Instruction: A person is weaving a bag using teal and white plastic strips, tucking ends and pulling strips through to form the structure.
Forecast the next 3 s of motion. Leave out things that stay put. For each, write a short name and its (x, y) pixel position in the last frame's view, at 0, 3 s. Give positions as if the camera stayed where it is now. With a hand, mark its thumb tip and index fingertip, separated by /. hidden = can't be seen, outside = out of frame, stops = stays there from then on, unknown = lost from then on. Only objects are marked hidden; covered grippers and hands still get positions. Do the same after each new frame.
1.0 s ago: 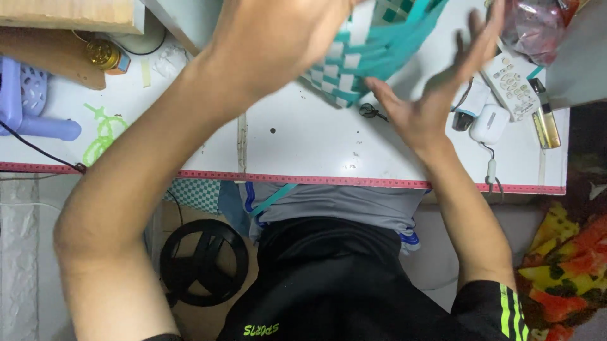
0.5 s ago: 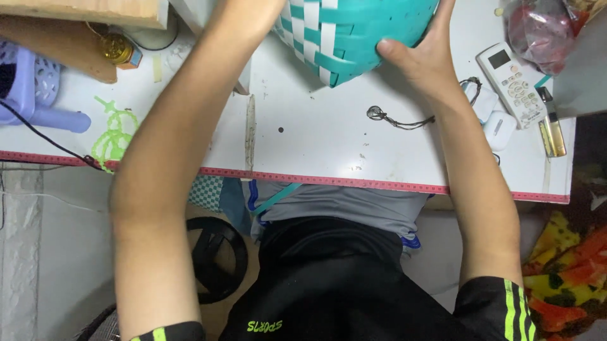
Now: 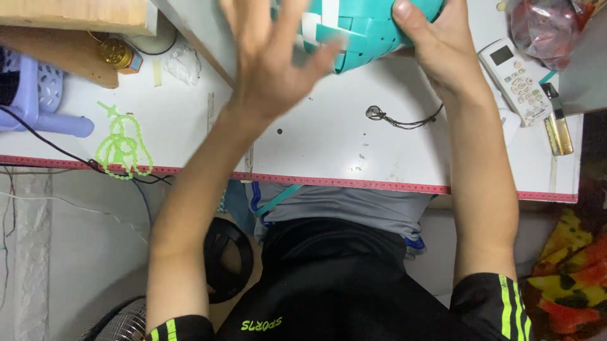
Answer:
teal and white woven bag: (358, 27) (389, 7)
left hand: (351, 65)/outside (379, 49)/outside
right hand: (399, 4)/outside outside

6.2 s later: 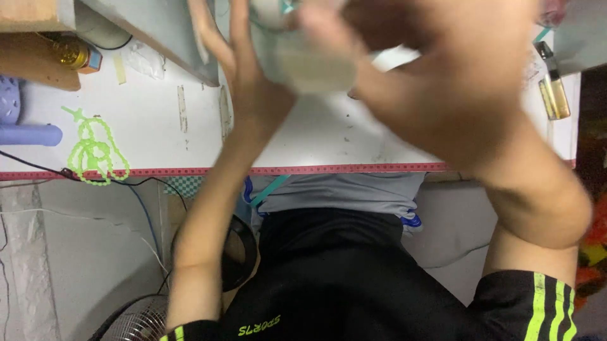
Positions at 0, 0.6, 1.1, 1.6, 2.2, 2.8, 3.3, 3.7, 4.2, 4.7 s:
teal and white woven bag: (299, 28) (356, 53) (403, 7) (425, 6) (416, 19) (399, 11) outside outside outside outside
left hand: (303, 49)/outside (247, 22)/outside (318, 45)/outside unknown
right hand: (305, 18)/(336, 45) (450, 122)/(502, 44) (475, 15)/outside outside (465, 51)/outside (410, 67)/outside (428, 30)/outside (406, 28)/outside (416, 30)/outside outside

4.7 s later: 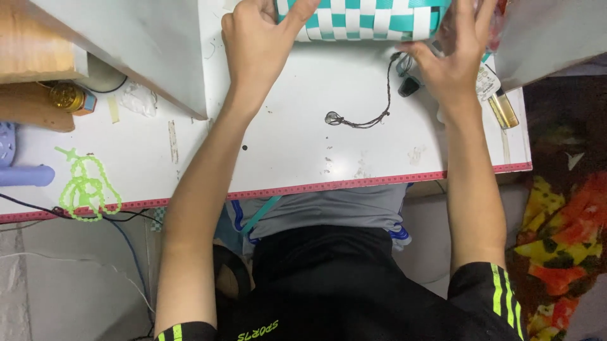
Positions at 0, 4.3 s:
teal and white woven bag: (360, 19) (365, 51)
left hand: outside/(264, 24) (351, 58)/(341, 18)
right hand: (400, 36)/outside (406, 57)/(387, 54)

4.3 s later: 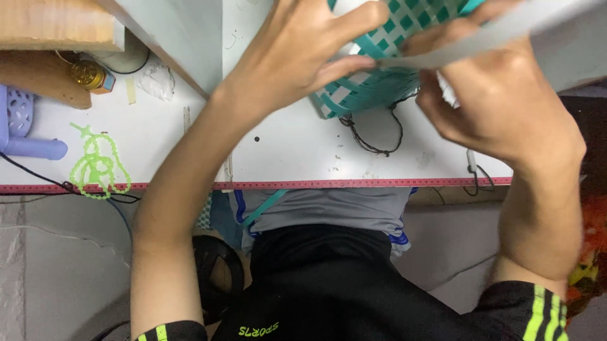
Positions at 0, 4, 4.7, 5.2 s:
teal and white woven bag: (389, 52) (372, 75) (379, 59) (372, 59)
left hand: (373, 58)/(370, 18) (380, 120)/(359, 94) (380, 97)/(369, 91) (375, 96)/(357, 96)
right hand: (429, 61)/(411, 57) (511, 80)/(480, 91) (401, 88)/(387, 107) (386, 78)/(386, 79)

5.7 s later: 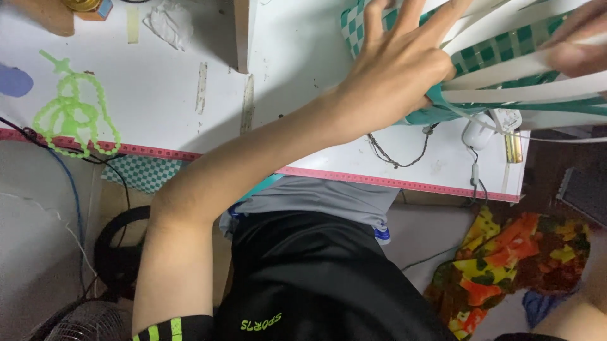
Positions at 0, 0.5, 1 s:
teal and white woven bag: (455, 52) (468, 50) (469, 48)
left hand: (413, 74)/(417, 85) (426, 70)/(429, 53) (467, 50)/(459, 55)
right hand: (542, 51)/(542, 43) (480, 117)/(484, 109) (427, 78)/(537, 56)

